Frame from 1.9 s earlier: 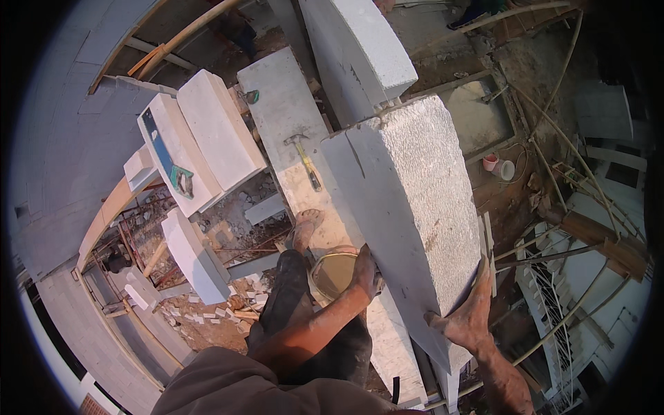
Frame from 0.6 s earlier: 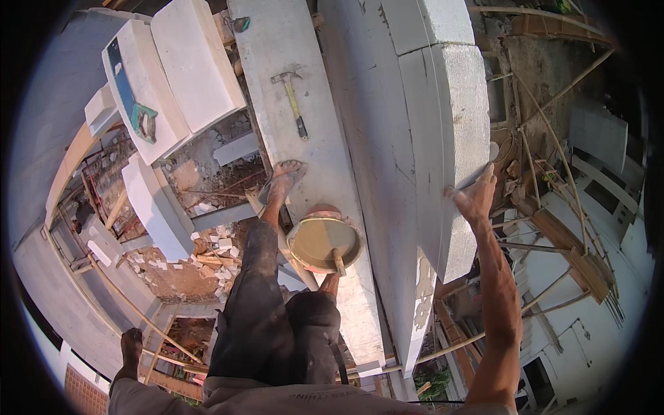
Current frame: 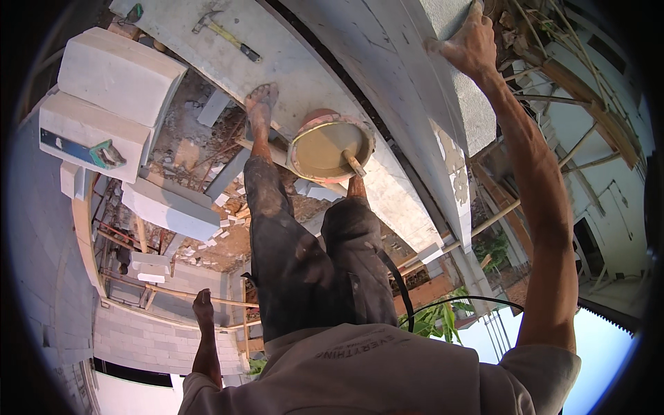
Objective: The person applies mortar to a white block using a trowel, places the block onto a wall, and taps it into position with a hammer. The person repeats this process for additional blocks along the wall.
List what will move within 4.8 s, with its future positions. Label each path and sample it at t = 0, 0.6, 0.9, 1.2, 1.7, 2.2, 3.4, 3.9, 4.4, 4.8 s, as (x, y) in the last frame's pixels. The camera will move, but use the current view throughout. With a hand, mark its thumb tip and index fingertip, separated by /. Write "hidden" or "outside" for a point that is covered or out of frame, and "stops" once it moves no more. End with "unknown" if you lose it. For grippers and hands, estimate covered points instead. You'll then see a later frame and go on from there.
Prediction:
white concrete block: (462, 78) (435, 2) (435, 2) (435, 2) (417, 36) (399, 22) (396, 21) (393, 43) stops
yellow-handled claw hammer: (226, 35) (226, 35) (226, 35) (248, 57) (496, 154) outside outside (510, 100) (469, 84) (469, 79)
left hand: (205, 291)/(207, 290) (289, 204)/(275, 185) (285, 206)/(270, 186) (278, 190)/(266, 173) (429, 53)/(458, 11) (396, 52)/(430, 6) (392, 54)/(427, 6) (384, 49)/outside stops
right hand: (433, 41)/(479, 3) (270, 49)/(278, 50) (251, 60)/(250, 47) (276, 90)/(278, 79) (480, 171)/(481, 165) outside outside (504, 119)/(496, 114) (475, 99)/(466, 103) (477, 100)/(465, 99)

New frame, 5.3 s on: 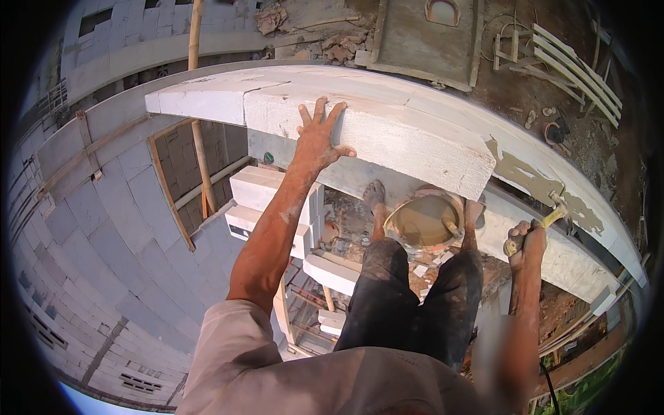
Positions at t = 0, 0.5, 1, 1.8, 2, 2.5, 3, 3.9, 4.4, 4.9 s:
white concrete block: (373, 135) (373, 133) (390, 133) (404, 128) (403, 130) (370, 114) (384, 124) (403, 129) (475, 145) (477, 153)
yellow-handled claw hammer: (546, 221) (560, 229) (499, 190) (436, 145) (435, 154) (431, 144) (426, 137) (426, 170) (435, 175) (435, 185)
left hand: (354, 159)/(344, 107) (356, 156)/(349, 104) (366, 130)/(333, 85) (342, 116)/(294, 92) (343, 116)/(296, 91) (359, 117)/(305, 89) (357, 115)/(305, 88) (331, 111)/(287, 87) (331, 106)/(285, 83) (334, 106)/(288, 82)
right hand: (533, 217)/(528, 219) (556, 221)/(553, 221) (475, 202)/(485, 196) (442, 173)/(461, 184) (439, 177)/(462, 182) (438, 164)/(460, 174) (429, 172)/(437, 161) (425, 196)/(443, 207) (434, 199)/(453, 206) (450, 210)/(464, 203)

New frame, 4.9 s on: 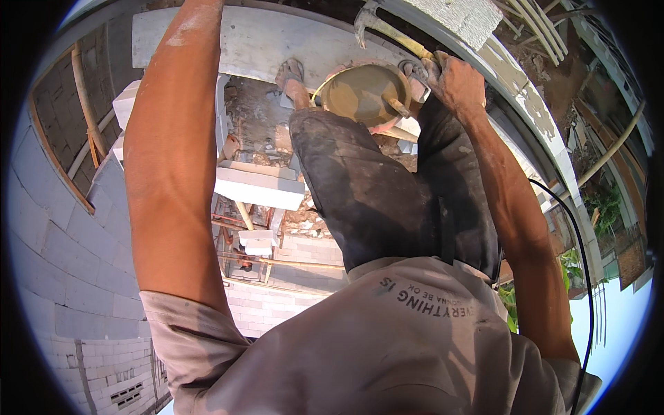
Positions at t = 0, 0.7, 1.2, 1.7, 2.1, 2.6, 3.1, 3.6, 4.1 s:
white concrete block: (456, 15) outside outside outside outside outside outside outside outside
yellow-handled claw hammer: (400, 39) (404, 82) (451, 62) (470, 72) (414, 121) hidden hidden hidden outside
right hand: (424, 69)/(437, 65) (425, 106)/(414, 118) (446, 80)/(429, 78) (461, 86)/(449, 87) (423, 147)/(424, 151) unknown

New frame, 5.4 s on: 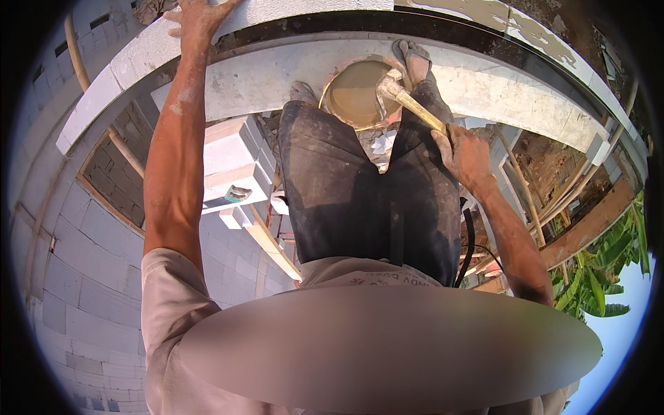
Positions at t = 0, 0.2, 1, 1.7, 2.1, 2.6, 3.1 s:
white concrete block: (249, 12) (155, 44) (155, 44) (293, 3) (303, 1) outside (221, 9)
yellow-handled claw hammer: (420, 112) (384, 76) (351, 36) (364, 7) (356, 6) outside (152, 24)
left hand: (239, 2)/outside outside outside (207, 16)/(215, 19) (206, 13)/(211, 17) (214, 6)/(221, 32) outside/(220, 22)
right hand: (435, 134)/(450, 136) (412, 97)/(428, 92) (354, 62)/(369, 57) (374, 32)/(393, 42) (348, 15)/(376, 24) outside (155, 30)/(194, 3)

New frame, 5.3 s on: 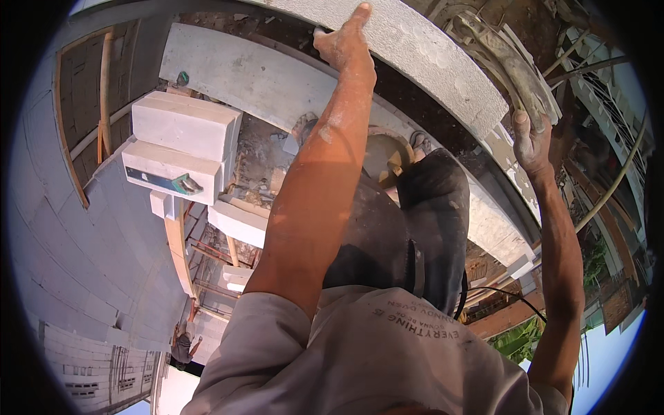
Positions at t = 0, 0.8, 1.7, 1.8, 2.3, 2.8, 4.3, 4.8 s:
white concrete block: (410, 47) (357, 19) stops
yellow-handled claw hammer: (510, 83) (531, 183) (491, 99) (458, 70) (398, 30) (413, 42) stops
left hand: (358, 7)/(332, 17) (502, 156)/(476, 138) (446, 175)/(440, 170) (430, 181)/(427, 182) (371, 172)/(366, 173) (301, 219)/(304, 223) (350, 251)/(350, 246) (371, 253)/(373, 248)
right hand: (508, 109)/(510, 110) (528, 195)/(513, 210) (487, 113)/(500, 103) (459, 88)/(471, 77) (440, 57)/(445, 39) (549, 101)/(555, 107) (285, 264)/(306, 232) (271, 250)/(300, 213)

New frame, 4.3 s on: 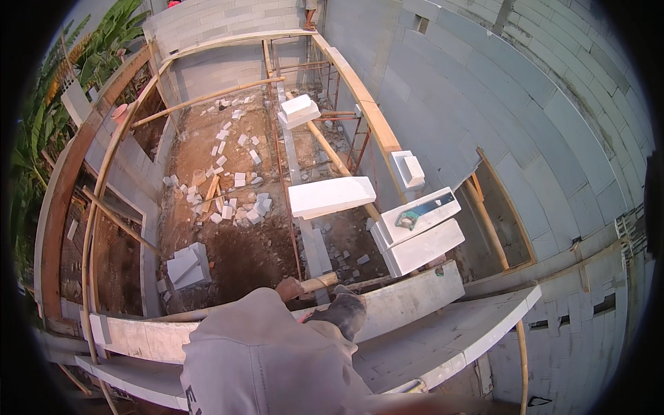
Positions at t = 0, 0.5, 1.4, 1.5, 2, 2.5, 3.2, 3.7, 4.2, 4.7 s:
left hand: (303, 294)/(300, 291) (293, 307)/(288, 305) (409, 339)/(401, 329) (420, 336)/(410, 331) (419, 335)/(407, 336) (360, 285)/(351, 285) (393, 305)/(385, 297) (356, 317)/(351, 308) (335, 320)/(332, 311) (361, 273)/(351, 268)
right hand: (411, 344)/(398, 344) (421, 348)/(404, 347) (465, 367)/(443, 348) (460, 363)/(444, 349) (436, 362)/(425, 348) outside (270, 396)/(269, 390) (252, 386)/(251, 381) (286, 408)/(276, 403) (369, 342)/(359, 343)

